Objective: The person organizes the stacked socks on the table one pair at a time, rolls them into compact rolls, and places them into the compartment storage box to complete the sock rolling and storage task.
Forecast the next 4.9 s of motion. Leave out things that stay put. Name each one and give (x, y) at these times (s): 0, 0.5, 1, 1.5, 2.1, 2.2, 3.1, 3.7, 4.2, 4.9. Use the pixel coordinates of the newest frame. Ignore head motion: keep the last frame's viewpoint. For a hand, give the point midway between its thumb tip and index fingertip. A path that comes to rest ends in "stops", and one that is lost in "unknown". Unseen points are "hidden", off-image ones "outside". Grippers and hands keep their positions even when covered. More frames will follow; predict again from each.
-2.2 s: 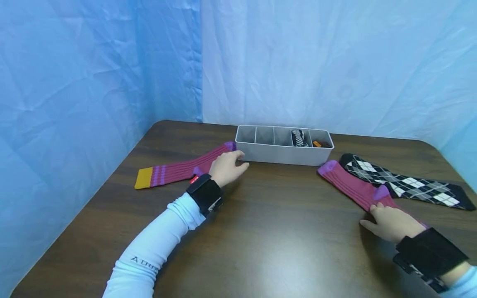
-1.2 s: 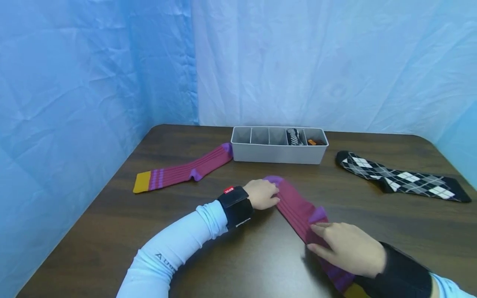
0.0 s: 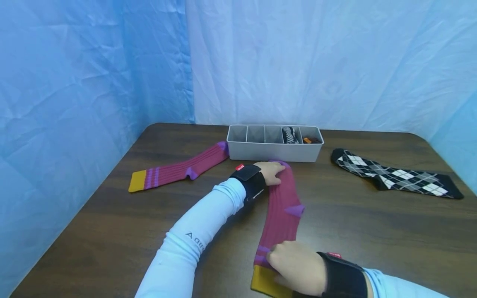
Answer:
left hand: (282, 175) (280, 174) (280, 173) (280, 174) (274, 258) (273, 270) (277, 277) (282, 265) (278, 264) (277, 257)
right hand: (271, 274) (269, 275) (279, 275) (288, 271) (298, 274) (298, 283) (302, 290) (299, 268) (294, 272) (297, 262)

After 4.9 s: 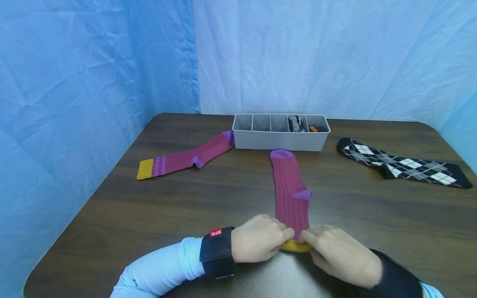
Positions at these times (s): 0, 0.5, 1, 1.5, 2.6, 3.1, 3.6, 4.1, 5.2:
magenta sock with yellow cuff: (292, 207) (289, 212) (289, 212) (288, 213) (285, 220) (291, 223) (291, 222) (293, 224) (293, 230)
left hand: (282, 243) (281, 246) (278, 248) (276, 243) (271, 251) (275, 247) (282, 241) (283, 252) (278, 243)
right hand: (302, 248) (300, 252) (302, 258) (302, 255) (298, 261) (300, 256) (302, 249) (302, 258) (299, 253)

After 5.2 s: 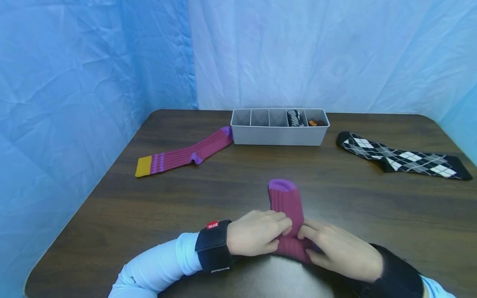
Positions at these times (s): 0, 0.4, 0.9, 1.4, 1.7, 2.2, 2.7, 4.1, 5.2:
magenta sock with yellow cuff: (292, 225) (293, 223) (292, 223) (290, 226) (291, 226) (292, 227) (298, 236) (295, 234) (294, 244)
left hand: (277, 239) (279, 242) (275, 244) (280, 238) (280, 234) (281, 244) (280, 245) (285, 243) (280, 249)
right hand: (299, 248) (300, 252) (302, 252) (300, 246) (301, 238) (299, 254) (302, 255) (300, 248) (300, 245)

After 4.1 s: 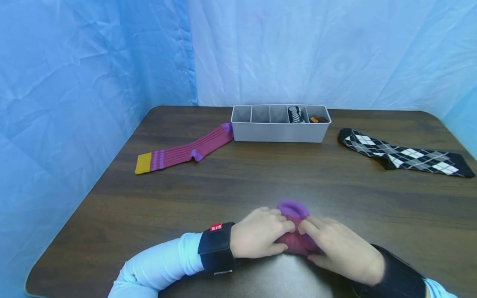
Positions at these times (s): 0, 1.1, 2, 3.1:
magenta sock with yellow cuff: (296, 232) (295, 242) (295, 237) (284, 219)
left hand: (285, 241) (280, 247) (287, 228) (280, 213)
right hand: (301, 246) (300, 243) (300, 238) (289, 223)

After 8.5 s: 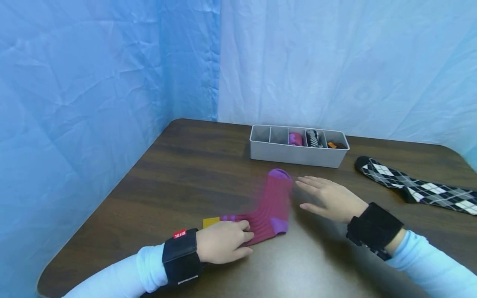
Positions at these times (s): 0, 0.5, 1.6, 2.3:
magenta sock with yellow cuff: (265, 222) (288, 229) (308, 226) (308, 223)
left hand: (251, 243) (263, 245) (298, 293) (299, 287)
right hand: (297, 194) (309, 196) (294, 176) (295, 173)

